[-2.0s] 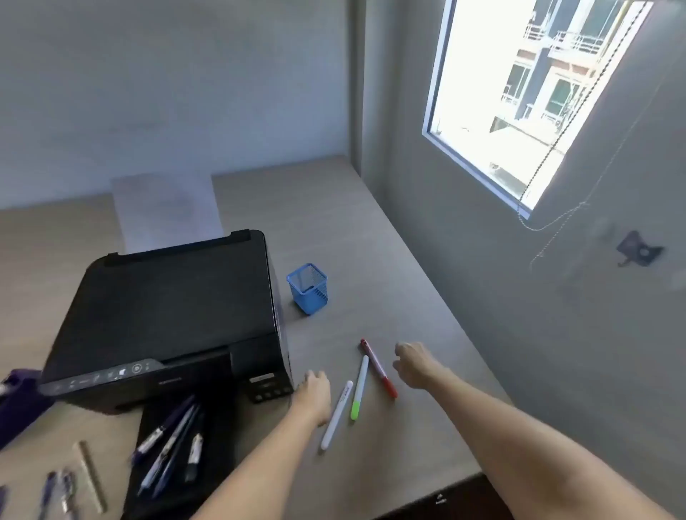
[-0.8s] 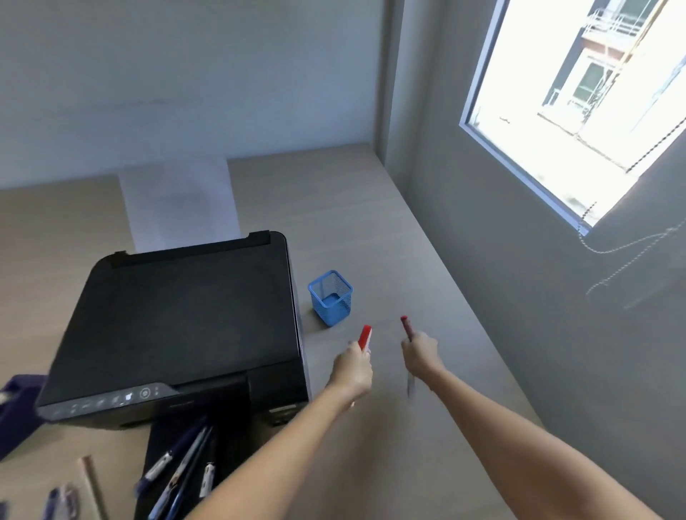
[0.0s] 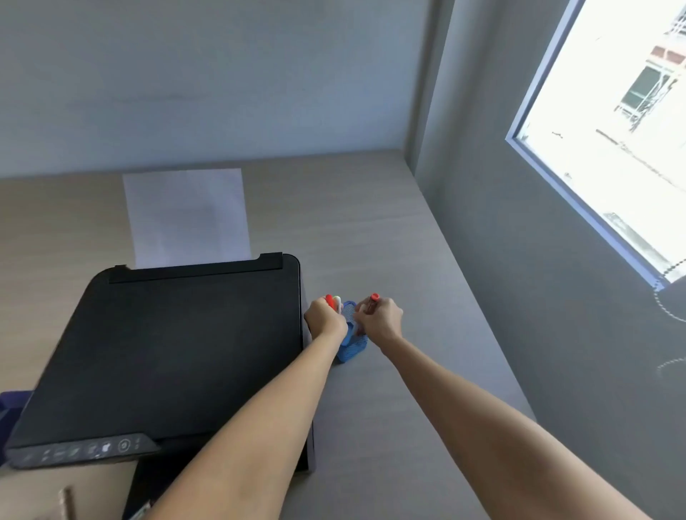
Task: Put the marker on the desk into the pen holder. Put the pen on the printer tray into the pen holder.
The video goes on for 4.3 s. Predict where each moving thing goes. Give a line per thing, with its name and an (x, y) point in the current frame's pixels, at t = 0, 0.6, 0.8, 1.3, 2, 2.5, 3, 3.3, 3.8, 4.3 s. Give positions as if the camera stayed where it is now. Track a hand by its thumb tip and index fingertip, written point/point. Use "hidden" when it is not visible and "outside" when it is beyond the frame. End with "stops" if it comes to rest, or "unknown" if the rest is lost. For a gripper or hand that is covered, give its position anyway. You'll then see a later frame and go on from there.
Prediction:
red and green-white markers: (372, 303) (360, 318) stops
blue marker and light blue pen: outside outside outside outside (153, 517) outside outside (219, 364) (336, 320) (345, 320)
black marker and dark pen: outside outside outside outside outside outside (143, 503) (368, 358) (387, 306) (374, 317)
left hand: (331, 313)/(341, 312) (335, 305)/(324, 282) (267, 331)/(262, 311) outside outside outside outside (211, 390)/(224, 372) (317, 317)/(321, 314) (331, 305)/(339, 298)
right hand: (363, 316)/(359, 316) (361, 298)/(372, 278) (313, 302)/(316, 283) outside (216, 509)/(233, 509) (173, 510)/(186, 512) outside (357, 342)/(354, 351) (380, 299)/(381, 301) (360, 319)/(364, 323)

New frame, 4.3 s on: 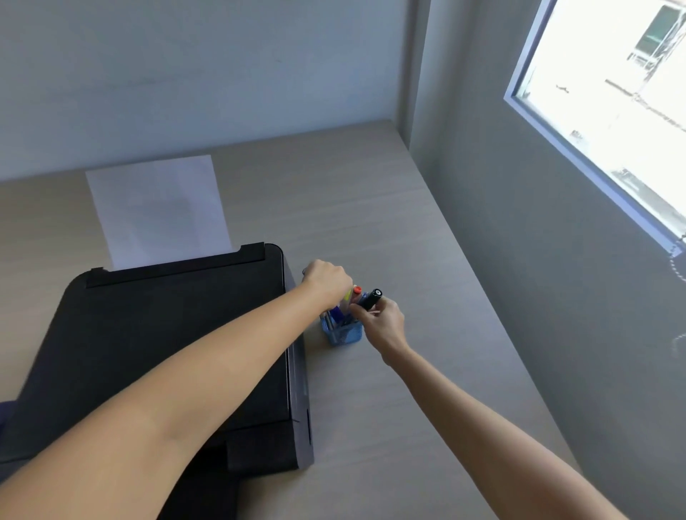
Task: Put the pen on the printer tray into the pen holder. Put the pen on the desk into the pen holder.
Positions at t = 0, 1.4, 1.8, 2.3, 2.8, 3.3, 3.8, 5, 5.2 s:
blue marker and light blue pen: (337, 309) (343, 293) (343, 293) (343, 293) (343, 293) (343, 293) (343, 293) hidden hidden
two blue ballpoint pens: outside outside outside outside outside (111, 367) (318, 292) (334, 308) (334, 308)
pale green pen and purple pen: outside outside outside (74, 502) outside (243, 322) (372, 294) (353, 311) (353, 311)
left hand: (319, 294)/(329, 286) outside outside outside outside (130, 349)/(133, 356) (323, 293)/(321, 289) (324, 274)/(335, 282) (312, 266)/(315, 266)
right hand: (350, 307)/(355, 311) outside outside/(37, 519) outside/(89, 489) outside (233, 288)/(230, 332) (367, 291)/(368, 296) (349, 291)/(338, 288) (352, 266)/(341, 256)

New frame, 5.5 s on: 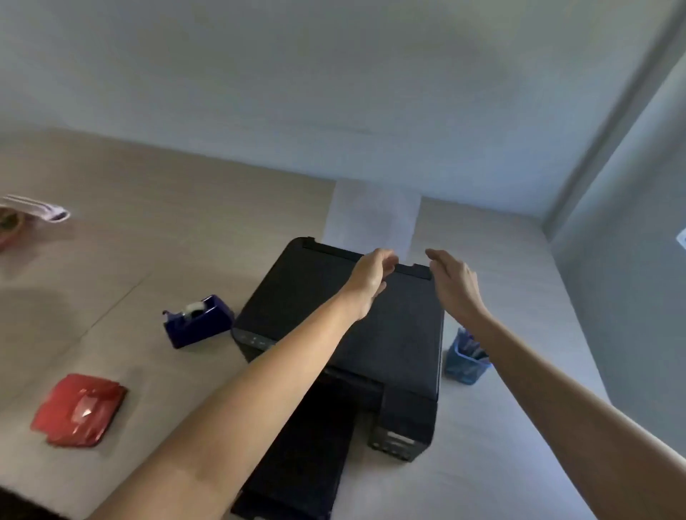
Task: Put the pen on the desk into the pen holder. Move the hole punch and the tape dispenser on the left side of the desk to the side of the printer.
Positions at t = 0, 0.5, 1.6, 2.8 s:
red hole punch: (79, 410) (79, 410) (119, 327) (450, 398)
blue tape dispenser: (198, 322) (198, 322) (184, 259) (525, 373)
left hand: (390, 254)/(403, 257) (88, 371)/(83, 358) (83, 308)/(89, 305) (461, 381)/(457, 384)
right hand: (436, 263)/(425, 253) (185, 307)/(190, 292) (181, 266)/(192, 250) (525, 374)/(544, 382)

